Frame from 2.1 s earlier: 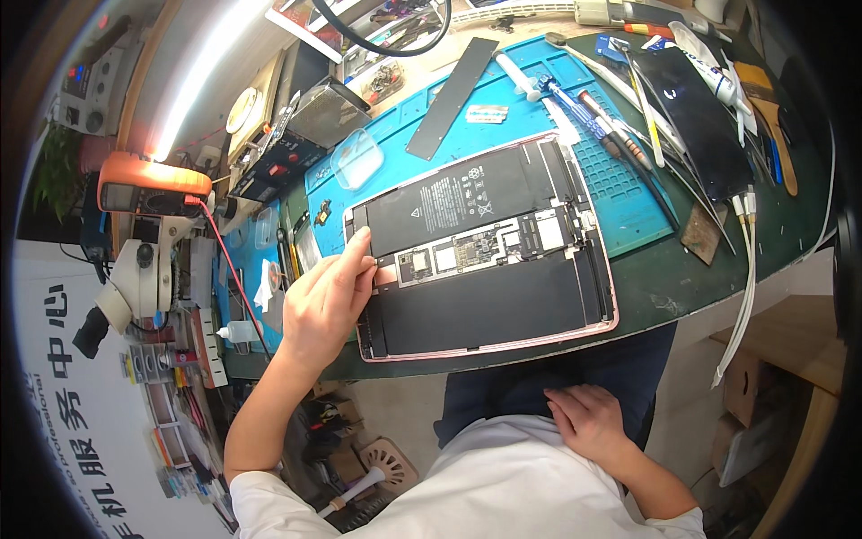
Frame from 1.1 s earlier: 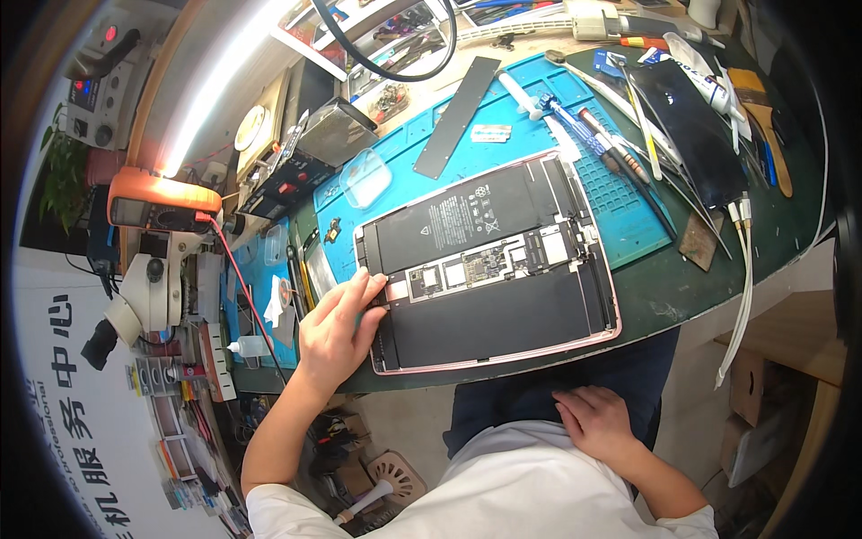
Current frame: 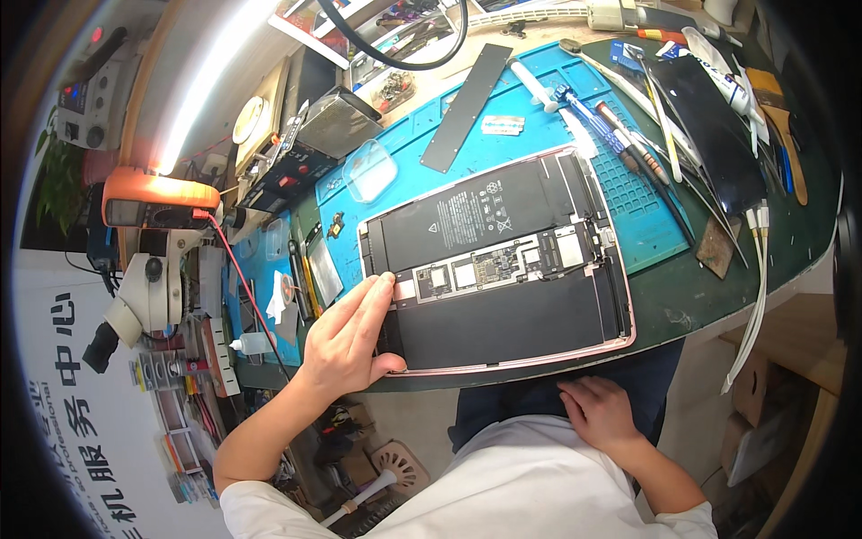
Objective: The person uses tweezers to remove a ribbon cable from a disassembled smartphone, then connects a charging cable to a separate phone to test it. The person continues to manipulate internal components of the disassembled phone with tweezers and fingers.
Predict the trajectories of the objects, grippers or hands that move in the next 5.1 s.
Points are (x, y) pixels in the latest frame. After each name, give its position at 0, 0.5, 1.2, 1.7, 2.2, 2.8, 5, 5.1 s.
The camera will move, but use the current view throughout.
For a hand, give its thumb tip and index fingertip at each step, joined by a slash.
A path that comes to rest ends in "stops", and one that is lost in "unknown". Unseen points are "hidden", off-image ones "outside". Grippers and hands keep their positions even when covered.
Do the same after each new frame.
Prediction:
left hand: (416, 367)/(386, 281) (402, 340)/(362, 275) (399, 339)/(372, 281) (398, 339)/(374, 278) (399, 348)/(372, 281) (527, 393)/(495, 286) (574, 379)/(544, 275) (570, 382)/(541, 283)
right hand: (564, 398)/(563, 389) (568, 400)/(566, 391) (577, 386)/(576, 377) (583, 386)/(583, 377) (622, 385)/(615, 371) (523, 373)/(553, 286) (580, 323)/(573, 279) (579, 323)/(573, 278)

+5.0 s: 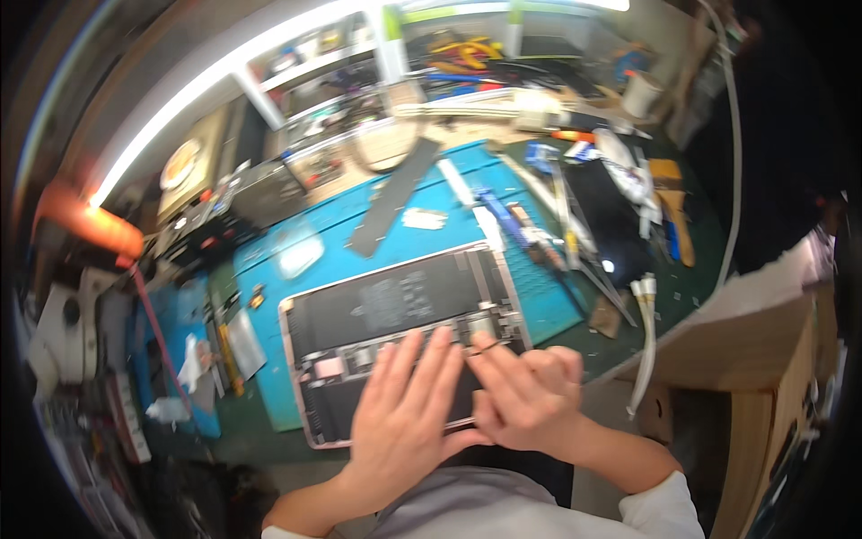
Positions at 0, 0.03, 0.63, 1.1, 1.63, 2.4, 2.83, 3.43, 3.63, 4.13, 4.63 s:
left hand: (489, 435)/(453, 352) (486, 437)/(451, 359) (425, 445)/(372, 384) (429, 446)/(374, 392) (359, 437)/(308, 383) (354, 424)/(320, 366) (334, 415)/(301, 363) (307, 360)/(295, 356) (305, 360)/(292, 356) stops
right hand: (488, 389)/(479, 353) (487, 389)/(479, 353) (495, 393)/(490, 353) (507, 394)/(497, 353) (511, 393)/(500, 350) (502, 395)/(498, 355) (497, 395)/(494, 354) (482, 392)/(481, 353) stops

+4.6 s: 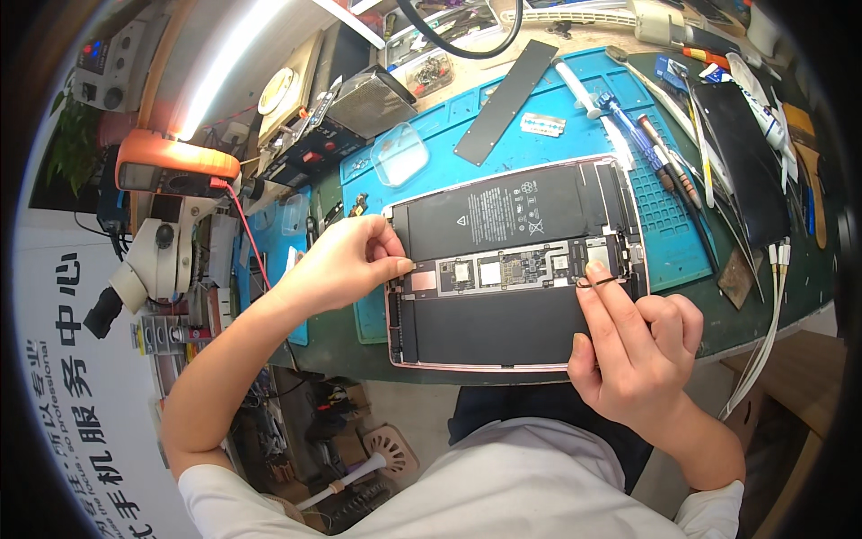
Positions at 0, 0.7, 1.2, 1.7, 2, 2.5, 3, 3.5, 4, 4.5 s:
left hand: (403, 268)/(390, 265) (395, 272)/(403, 247) (387, 293)/(393, 257) (383, 291)/(386, 252) (380, 293)/(385, 254) (376, 294)/(382, 259) (378, 293)/(382, 256) (379, 296)/(387, 263) stops

